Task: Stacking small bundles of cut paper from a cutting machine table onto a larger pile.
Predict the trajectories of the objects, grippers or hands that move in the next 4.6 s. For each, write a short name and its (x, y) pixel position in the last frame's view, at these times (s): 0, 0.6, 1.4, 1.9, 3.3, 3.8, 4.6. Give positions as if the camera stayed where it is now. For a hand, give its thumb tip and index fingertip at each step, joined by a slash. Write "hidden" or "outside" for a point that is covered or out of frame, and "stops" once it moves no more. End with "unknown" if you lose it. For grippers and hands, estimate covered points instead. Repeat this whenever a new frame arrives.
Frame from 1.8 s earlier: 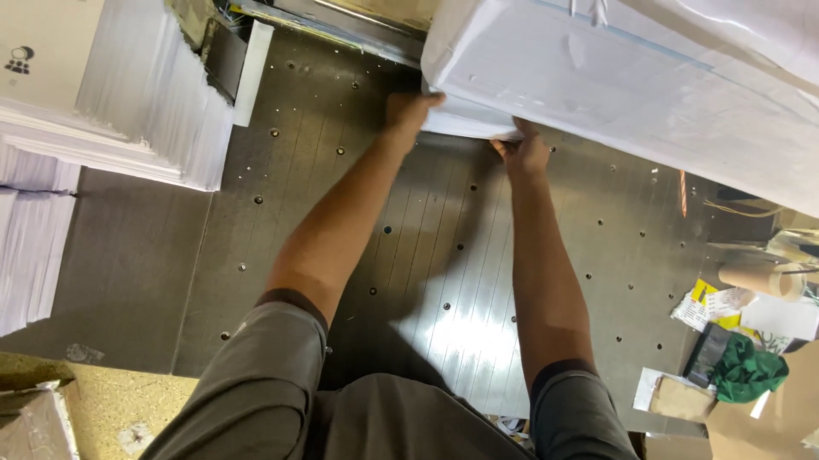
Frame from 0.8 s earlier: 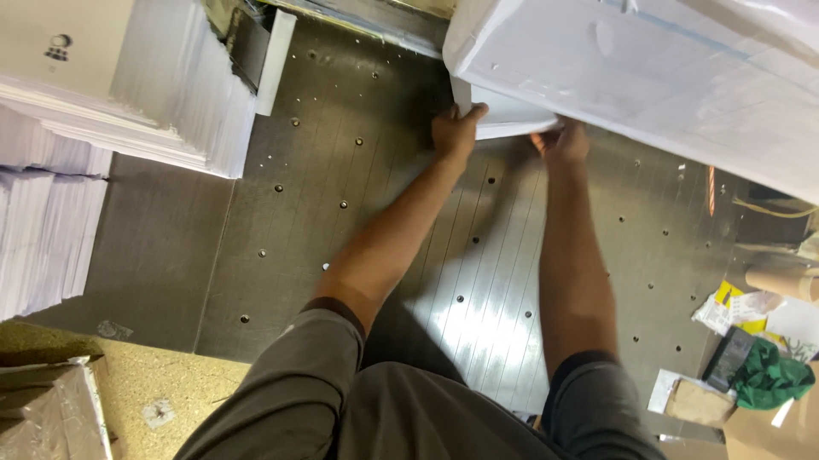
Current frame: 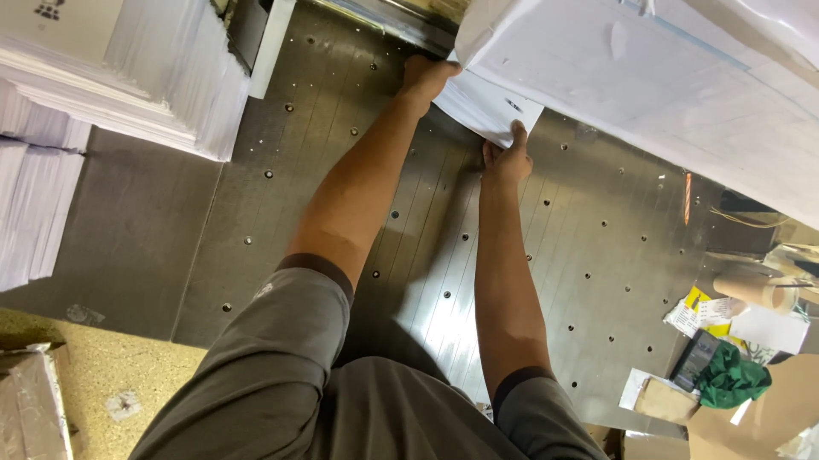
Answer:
stack of white printed pages: (486, 105) (468, 101) (481, 112) (483, 110) (480, 92) (480, 95) (437, 231)
left hand: (459, 68)/(444, 76) (498, 109)/(475, 120) (490, 110)/(468, 127) (456, 101)/(450, 127) (470, 102)/(445, 122) (468, 102)/(457, 108) (414, 256)/(400, 254)
right hand: (516, 122)/(512, 137) (539, 104)/(526, 116) (539, 137)/(496, 160) (483, 112)/(475, 130) (499, 190)/(493, 194) (481, 246)/(475, 246) (466, 241)/(502, 202)

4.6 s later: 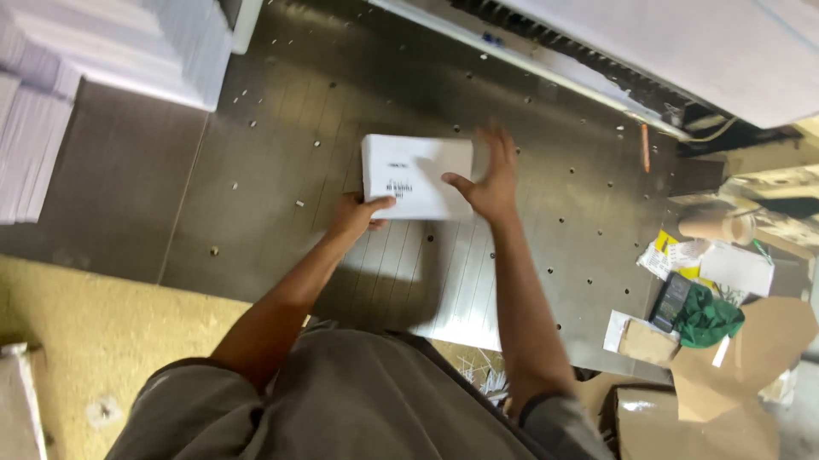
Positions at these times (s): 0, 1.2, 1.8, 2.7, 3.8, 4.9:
stack of white printed pages: (417, 176) (458, 307) (434, 247) (469, 251) (466, 313) (466, 303)
left hand: (397, 198)/(384, 203) (433, 335)/(408, 291) (434, 276)/(398, 232) (456, 306)/(416, 254) (462, 342)/(425, 285) (428, 309)/(439, 285)
right hand: (443, 178)/(473, 139) (467, 328)/(489, 248) (436, 269)/(438, 234) (467, 284)/(498, 233) (470, 330)/(486, 281) (462, 325)/(474, 279)

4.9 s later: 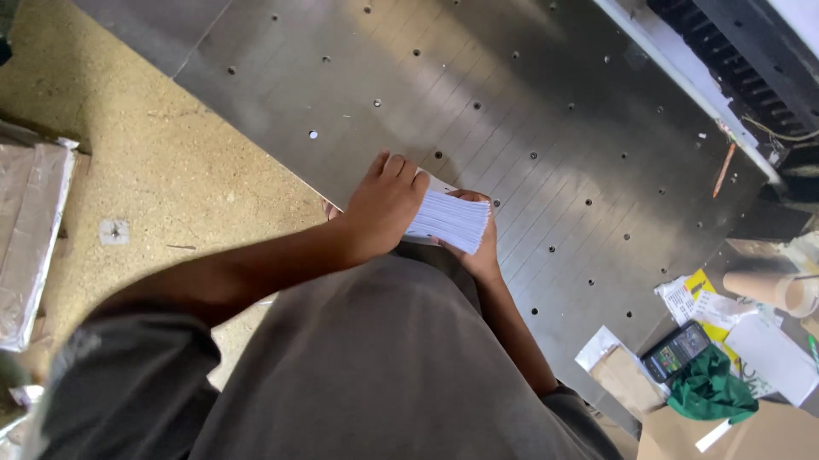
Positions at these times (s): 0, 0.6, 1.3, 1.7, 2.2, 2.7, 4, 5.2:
stack of white printed pages: (443, 215) (438, 215) (425, 200) (431, 196) (418, 188) (413, 182) (436, 120) outside
left hand: (403, 205)/(421, 180) (402, 230)/(389, 204) (390, 227)/(380, 181) (395, 216)/(386, 145) (401, 219)/(391, 154) (381, 217)/(392, 154) (417, 152)/(400, 150) outside
right hand: (429, 237)/(462, 196) (414, 212)/(402, 197) (435, 224)/(415, 178) (445, 218)/(463, 169) (428, 213)/(414, 171) (415, 189)/(406, 157) (446, 139)/(444, 140) outside

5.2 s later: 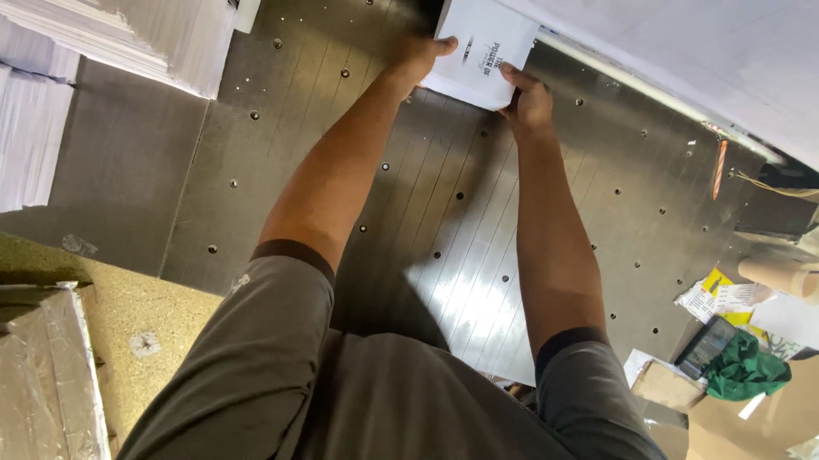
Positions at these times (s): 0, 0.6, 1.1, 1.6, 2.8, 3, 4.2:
stack of white printed pages: (479, 54) (482, 55) (477, 51) (475, 30) (473, 30) (474, 31) (481, 36)
left hand: (459, 42)/(438, 52) (459, 48)/(438, 70) (451, 53)/(434, 59) (446, 46)/(431, 39) (431, 56)/(428, 47) (452, 76)/(443, 78) (440, 141)/(442, 103)
right hand: (503, 73)/(501, 72) (503, 73)/(500, 82) (504, 74)/(503, 86) (531, 55)/(534, 66) (483, 84)/(503, 83) (474, 69)/(478, 75) (454, 165)/(476, 144)

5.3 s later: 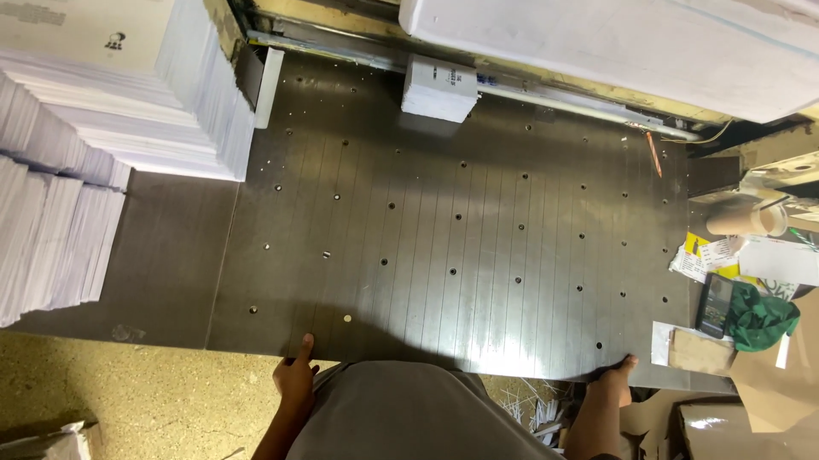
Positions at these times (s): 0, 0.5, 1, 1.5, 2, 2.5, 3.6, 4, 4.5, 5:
folded paper section with text: hidden hidden hidden (432, 297) (432, 297) (431, 321) (426, 287) (421, 284) (428, 299) (389, 305)
folded paper section with text: hidden hidden hidden (422, 264) (422, 264) (422, 264) (422, 264) (415, 275) (438, 303) (400, 300)
left hand: (310, 336)/(304, 350) (310, 336)/(308, 355) (310, 334)/(308, 353) (311, 335)/(308, 350) (332, 324)/(301, 290) (337, 369)/(334, 322) (331, 363)/(326, 324) (337, 368)/(326, 321) (330, 356)/(324, 320) (391, 354)/(392, 306)
right hand: (638, 354)/(615, 385) (636, 355)/(616, 383) (637, 357)/(619, 386) (635, 355)/(616, 382) (515, 311)/(535, 298) (442, 340)/(462, 305) (451, 285)/(459, 283) (442, 282)/(447, 268) (460, 329)/(460, 340) (444, 332)/(449, 343)

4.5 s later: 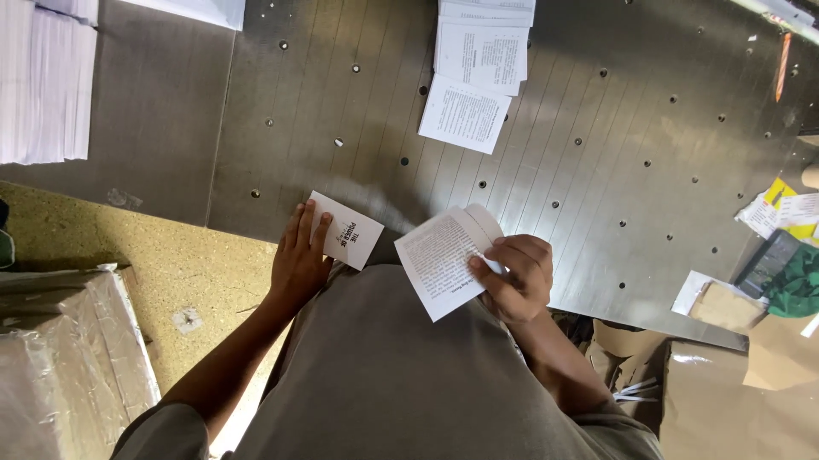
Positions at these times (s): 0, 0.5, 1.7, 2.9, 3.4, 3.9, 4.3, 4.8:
stack of white printed pages: (477, 66) (477, 66) (477, 66) (479, 35) (468, 53) (432, 126) (428, 141) (418, 162)
folded paper section with title page: (346, 230) (335, 223) (335, 223) (335, 223) (335, 223) (341, 230) (344, 251) (414, 195)
folded paper section with text: (443, 264) (385, 251) (478, 96) (475, 13) (452, 38) hidden hidden hidden
folded paper section with text: (457, 254) (405, 235) (478, 97) hidden hidden hidden hidden hidden
left hand: (333, 251)/(327, 215) (393, 268)/(401, 215) (434, 117)/(422, 107) (454, 106)/(450, 64) (452, 116)/(444, 84) (333, 215)/(301, 171) (318, 269)/(335, 245) (409, 230)/(427, 205)
right hand: (475, 257)/(473, 268) (456, 257)/(460, 269) (463, 146)/(504, 120) outside (463, 42)/outside (439, 135)/(461, 38) (434, 156)/(452, 65) (423, 158)/(448, 93)

